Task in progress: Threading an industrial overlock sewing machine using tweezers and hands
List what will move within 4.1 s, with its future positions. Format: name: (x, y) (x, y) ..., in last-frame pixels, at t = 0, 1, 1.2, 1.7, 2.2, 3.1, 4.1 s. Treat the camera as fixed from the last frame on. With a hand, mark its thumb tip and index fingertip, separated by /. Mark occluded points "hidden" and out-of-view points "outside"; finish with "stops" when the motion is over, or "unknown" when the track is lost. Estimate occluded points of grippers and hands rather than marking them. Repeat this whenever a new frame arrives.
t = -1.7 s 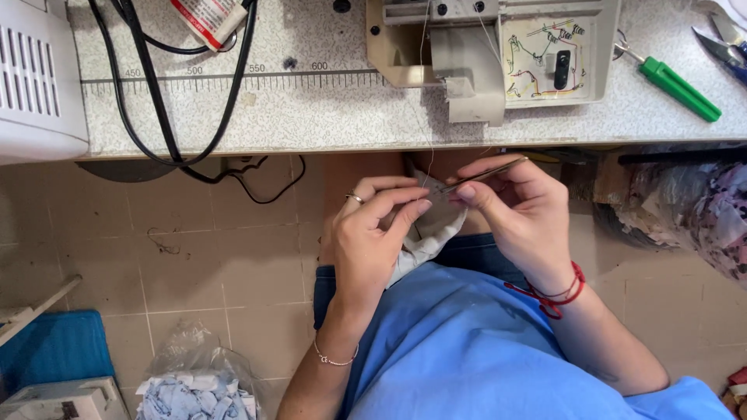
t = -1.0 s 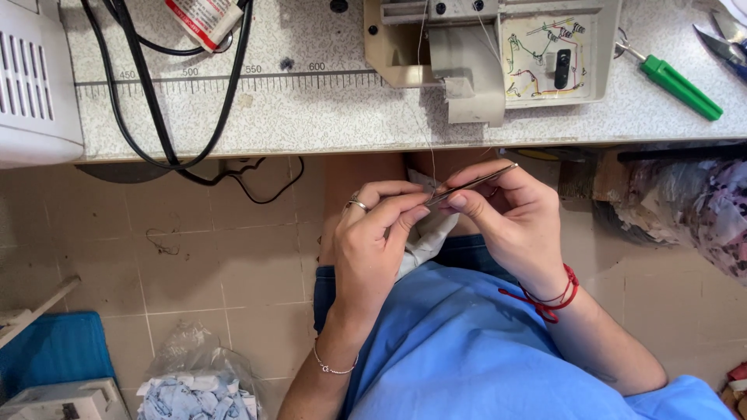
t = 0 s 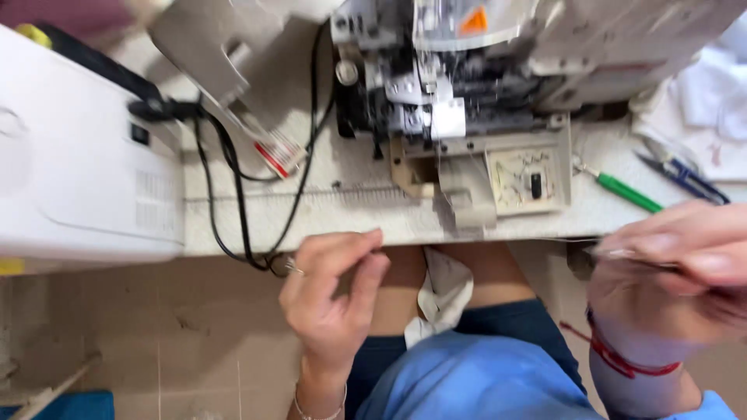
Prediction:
metal tweezers: (656, 264) (455, 118) (455, 118) (456, 119) (457, 116) (453, 108) (449, 101)
white thread strand: (560, 239) (422, 125) (423, 129) (422, 131) (422, 131) (418, 133) (416, 109)
left hand: (382, 256)/(373, 239) (349, 120)/(356, 98) (347, 121)/(355, 101) (346, 123)/(357, 101) (348, 123)/(355, 101) (353, 118)/(359, 104) (381, 78)/outside
right hand: (683, 274)/(691, 263) (448, 70)/(434, 85) (448, 67)/(432, 81) (454, 69)/(430, 81) (455, 69)/(432, 77) (449, 61)/(426, 74) (437, 60)/(434, 70)

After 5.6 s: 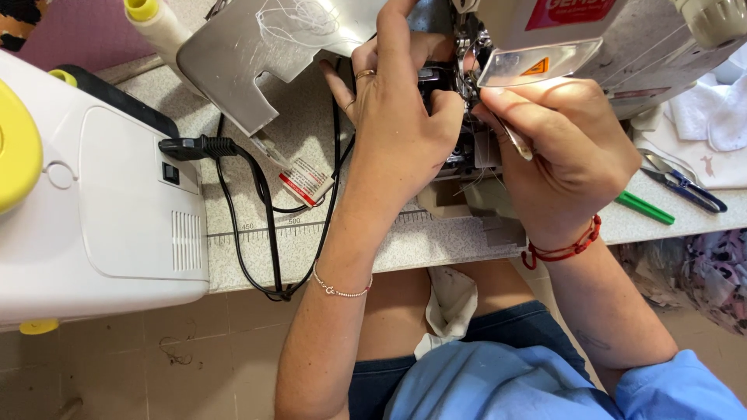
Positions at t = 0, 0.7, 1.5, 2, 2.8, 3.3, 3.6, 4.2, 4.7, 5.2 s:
metal tweezers: (508, 131) (496, 130) (589, 141) (632, 188) (562, 141) (634, 123) (579, 144) (543, 179) (633, 179) (634, 191)
white thread strand: (474, 146) (468, 106) (461, 71) (423, 66) (446, 108) (447, 121) (440, 127) (440, 126) (431, 96) (326, 90)
left hand: (436, 109)/(419, 5) (434, 87)/outside (455, 41)/outside (336, 55)/outside (370, 103)/(371, 60) (384, 111)/(386, 74) (380, 122)/(382, 86) (383, 124)/(384, 85) (340, 105)/(301, 100) (192, 165)/(145, 212)
right hand: (487, 98)/(493, 95) (492, 82)/(481, 93) (568, 120)/(586, 109) (608, 187)/(607, 175) (530, 142)/(525, 143) (604, 118)/(592, 111) (573, 132)/(570, 142) (550, 160)/(542, 189) (616, 176)/(620, 174) (610, 179)/(619, 183)

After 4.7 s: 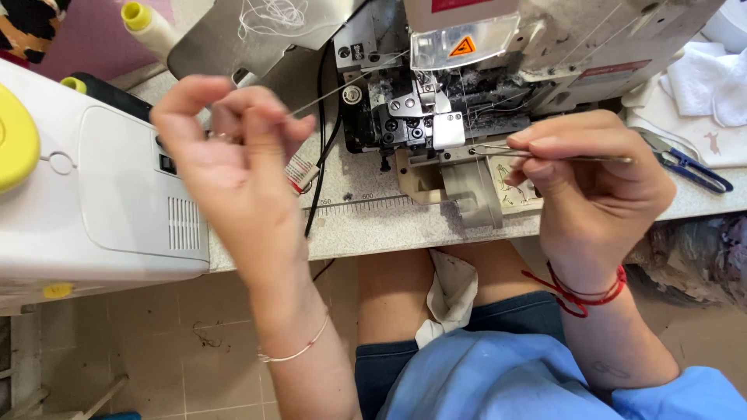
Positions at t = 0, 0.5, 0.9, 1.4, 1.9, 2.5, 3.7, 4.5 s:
metal tweezers: (553, 155) (561, 168) (588, 185) (655, 186) (632, 209) (672, 217) (646, 200) (561, 115)
white thread strand: (344, 85) (259, 85) (234, 104) (293, 95) hidden hidden hidden hidden
hinged metal cloth plate: (251, 42) (251, 42) (251, 42) (269, 23) (294, 44) (347, 88) (378, 108) (373, 122)
left hand: (257, 97)/(223, 95) (143, 153)/(98, 191) (62, 236)/(20, 277) (301, 64)/(213, 19) (365, 162)/(291, 63) (394, 147)/(308, 104) (438, 141)/(317, 91) (424, 139)/(317, 96)
right hand: (536, 153)/(543, 151) (538, 157)/(546, 161) (560, 180)/(573, 179) (649, 182)/(628, 171) (628, 208)/(595, 202) (659, 212)/(640, 209) (626, 191)/(614, 190) (530, 122)/(532, 129)

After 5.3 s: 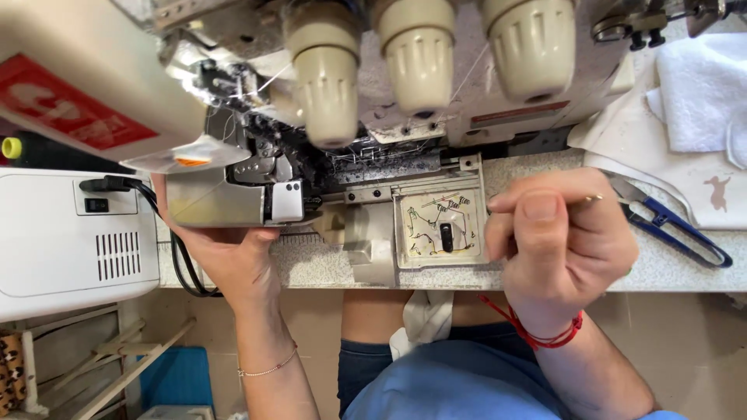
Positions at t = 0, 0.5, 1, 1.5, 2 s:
metal tweezers: (572, 204) (351, 265) (274, 256) (306, 254) (744, 380)
hinged metal cloth plate: (210, 196) (194, 176) (174, 157) (167, 157) (207, 173)
left hand: (265, 237)/(159, 172) (234, 251)/(132, 179) (204, 263)/(104, 195) (206, 284)/(98, 202) (370, 385)/(369, 375)
right hand: (545, 191)/(513, 208) (324, 263)/(330, 248) (266, 263)/(303, 302) (287, 269)/(280, 248) (684, 350)/(719, 344)

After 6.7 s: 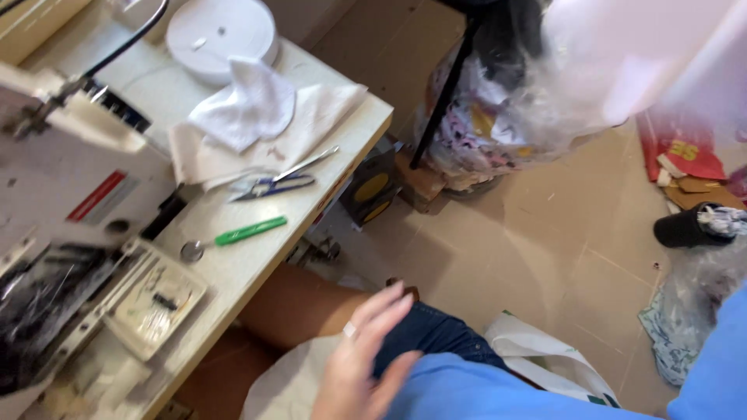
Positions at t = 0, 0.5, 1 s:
white fabric scrap: hidden (317, 342) outside
left hand: (414, 353)/(407, 306) (276, 407)/(227, 377) outside

